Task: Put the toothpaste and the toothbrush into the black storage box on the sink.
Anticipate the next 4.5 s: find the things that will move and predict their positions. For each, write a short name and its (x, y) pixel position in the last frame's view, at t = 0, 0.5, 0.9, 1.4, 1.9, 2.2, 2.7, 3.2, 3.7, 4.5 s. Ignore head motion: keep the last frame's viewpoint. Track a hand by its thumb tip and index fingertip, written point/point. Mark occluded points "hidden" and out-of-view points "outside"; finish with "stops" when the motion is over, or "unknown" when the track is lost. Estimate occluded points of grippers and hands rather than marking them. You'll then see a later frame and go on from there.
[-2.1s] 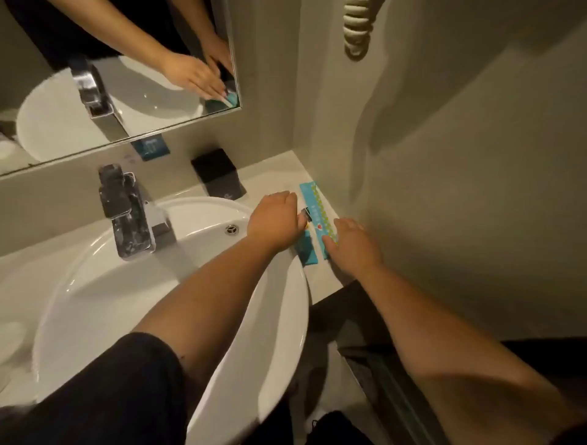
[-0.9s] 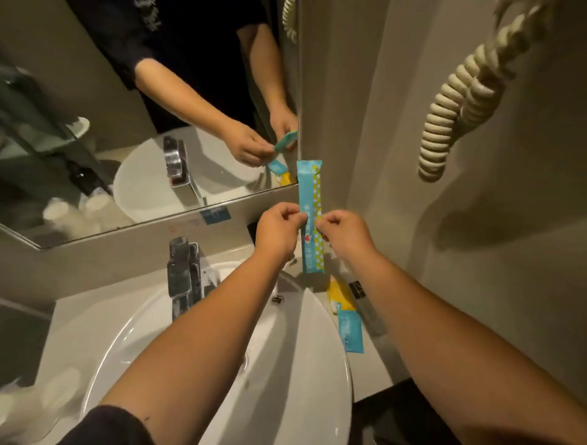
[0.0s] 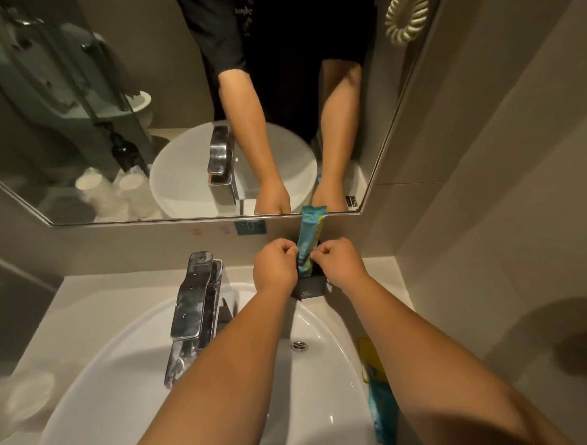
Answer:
long blue toothbrush packet: (309, 240) (303, 245) (315, 225) stops
translucent white packet with black label: (399, 358) (399, 358) (399, 358) (399, 358) (406, 371) (417, 364) (366, 289) (329, 239) (310, 240) (306, 243)
left hand: (291, 246)/(298, 250) (286, 251)/(291, 254) (294, 288)/(300, 290) (399, 355)/(409, 369) (391, 358)/(387, 366) (404, 342)/(413, 358) (354, 294)/(366, 300) (314, 242)/(319, 240) (292, 244)/(278, 230) (296, 246)/(299, 252)
right hand: (312, 254)/(314, 261) (315, 249)/(318, 249) (377, 292)/(374, 299) (424, 379)/(421, 390) (407, 382)/(410, 390) (414, 370)/(412, 382) (367, 311)/(372, 323) (333, 250)/(330, 255) (314, 252)/(320, 264) (307, 251)/(318, 239)

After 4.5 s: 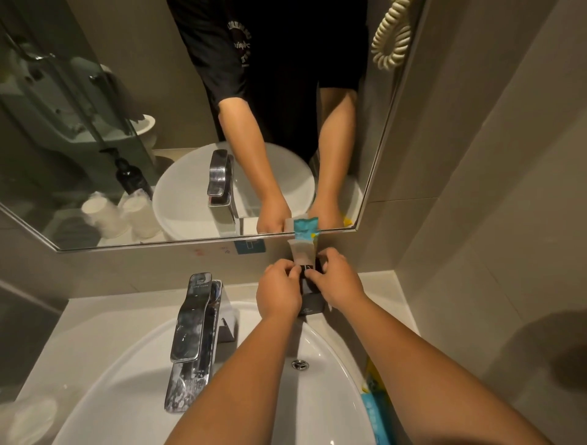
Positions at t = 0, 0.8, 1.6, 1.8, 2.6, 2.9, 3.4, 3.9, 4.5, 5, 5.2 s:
small blue sachet: (376, 417) (376, 417) (376, 417) (376, 417) (376, 417) (377, 416) (385, 385) (378, 369) (377, 327) (310, 277) (309, 284)
small yellow sachet: (373, 377) (373, 377) (373, 377) (373, 377) (373, 377) (373, 377) (373, 377) (373, 377) (365, 323) (300, 267) (299, 275)
left hand: (295, 264)/(298, 269) (296, 272)/(301, 282) (293, 278)/(297, 281) (290, 278)/(296, 282) (307, 315)/(311, 322) (374, 347)/(373, 347) (348, 352)/(333, 359) (346, 351)/(332, 360) (347, 357)/(335, 358) stops
right hand: (306, 268)/(316, 256) (309, 276)/(323, 292) (310, 276)/(317, 288) (309, 276)/(316, 289) (382, 312)/(380, 317) (375, 421)/(388, 418) (388, 391)/(398, 392) (379, 372)/(389, 372) (373, 331)/(376, 315) (307, 281)/(310, 267) (307, 291)/(311, 276)

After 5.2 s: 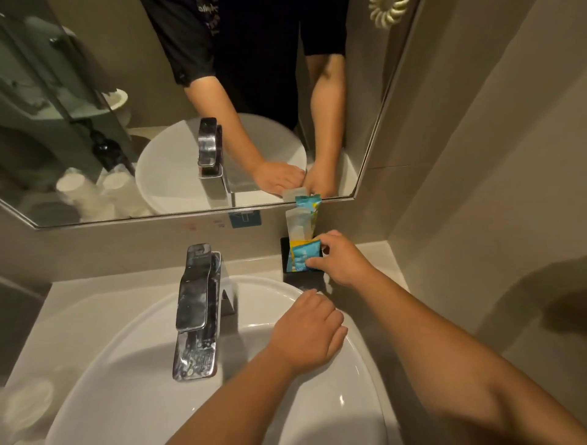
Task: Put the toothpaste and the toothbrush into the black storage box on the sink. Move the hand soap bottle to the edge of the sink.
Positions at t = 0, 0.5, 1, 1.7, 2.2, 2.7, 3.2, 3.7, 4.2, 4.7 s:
small blue sachet: (306, 256) (309, 258) (302, 265) (304, 270) (304, 270) hidden hidden hidden hidden hidden
small yellow sachet: (297, 247) (302, 251) (299, 259) (300, 265) stops
left hand: (345, 322)/(331, 323) (344, 323)/(332, 323) (344, 322)/(332, 322) (345, 322)/(332, 322) (339, 323)/(335, 301) (279, 412)/(263, 360) outside outside outside outside
right hand: (305, 262)/(308, 248) (308, 267)/(309, 252) (308, 264)/(309, 260) (317, 256)/(316, 252) (357, 276)/(356, 261) (308, 411)/(313, 356) outside outside outside outside

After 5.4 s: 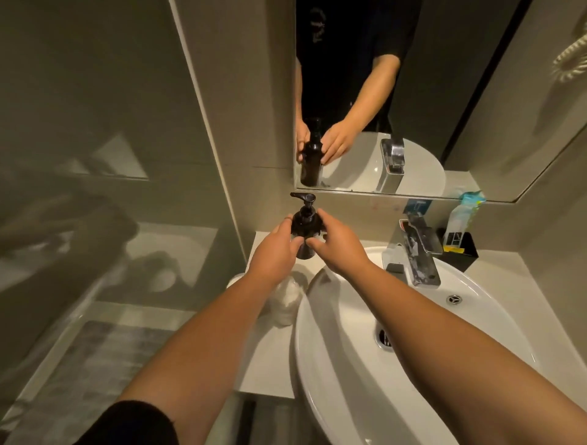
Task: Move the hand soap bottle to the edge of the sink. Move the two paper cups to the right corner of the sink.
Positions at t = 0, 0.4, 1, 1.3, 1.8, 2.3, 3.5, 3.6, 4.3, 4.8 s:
wrapped white paper cup: (287, 298) (287, 298) (287, 298) (287, 298) (287, 298) (287, 291) (486, 319) (514, 318) (512, 252) (491, 251)
left hand: (299, 233)/(291, 211) (310, 230)/(305, 214) (311, 234)/(307, 219) (305, 234)/(298, 215) (266, 270)/(261, 250) (277, 300)/(279, 282) (484, 319)/(493, 293) (512, 317)/(524, 294) (514, 257)/(517, 240) (501, 253)/(500, 245)
right hand: (307, 239)/(308, 220) (316, 234)/(320, 214) (318, 238)/(322, 215) (321, 239)/(333, 215) (295, 277)/(300, 249) (287, 299)/(290, 283) (489, 328)/(506, 298) (517, 324)/(536, 294) (519, 259)/(522, 240) (499, 259)/(503, 242)

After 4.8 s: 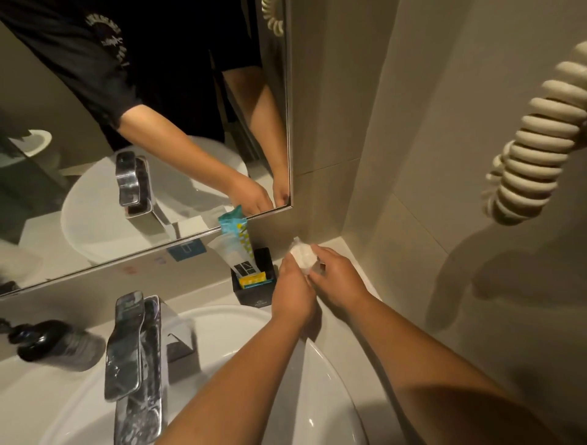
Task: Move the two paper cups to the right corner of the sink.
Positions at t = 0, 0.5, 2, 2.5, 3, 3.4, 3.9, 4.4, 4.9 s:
wrapped white paper cup: (304, 258) (298, 264) (294, 268) stops
wrapped white paper cup: outside outside outside outside outside outside (326, 352) (345, 271) (335, 248)
left hand: (305, 265)/(304, 253) (308, 287)/(290, 256) outside outside outside outside (322, 389)/(321, 352) (343, 276)/(340, 265) (328, 242)/(337, 248)
right hand: (309, 270)/(311, 243) (314, 286)/(323, 249) outside outside outside outside (325, 390)/(323, 348) (346, 282)/(342, 261) (337, 257)/(338, 235)

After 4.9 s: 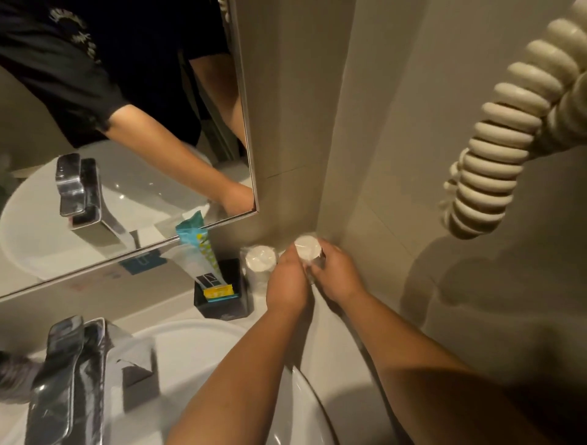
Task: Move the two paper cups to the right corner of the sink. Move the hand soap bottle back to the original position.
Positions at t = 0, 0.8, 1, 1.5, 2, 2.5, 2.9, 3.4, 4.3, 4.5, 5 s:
dark pump soap bottle: (13, 378) (13, 378) (13, 378) (13, 378) (13, 378) (13, 378) (13, 378) (4, 364) (19, 364) (21, 362) (28, 358)
left hand: (298, 247)/(309, 253) (304, 274)/(296, 254) (304, 289)/(294, 255) (257, 439)/(235, 399) outside outside outside outside outside outside outside
right hand: (308, 262)/(309, 239) (314, 270)/(315, 239) (315, 280)/(317, 250) (269, 415)/(263, 366) outside outside outside outside (21, 380)/(18, 345) (24, 375)/(22, 340) (31, 369)/(27, 326)

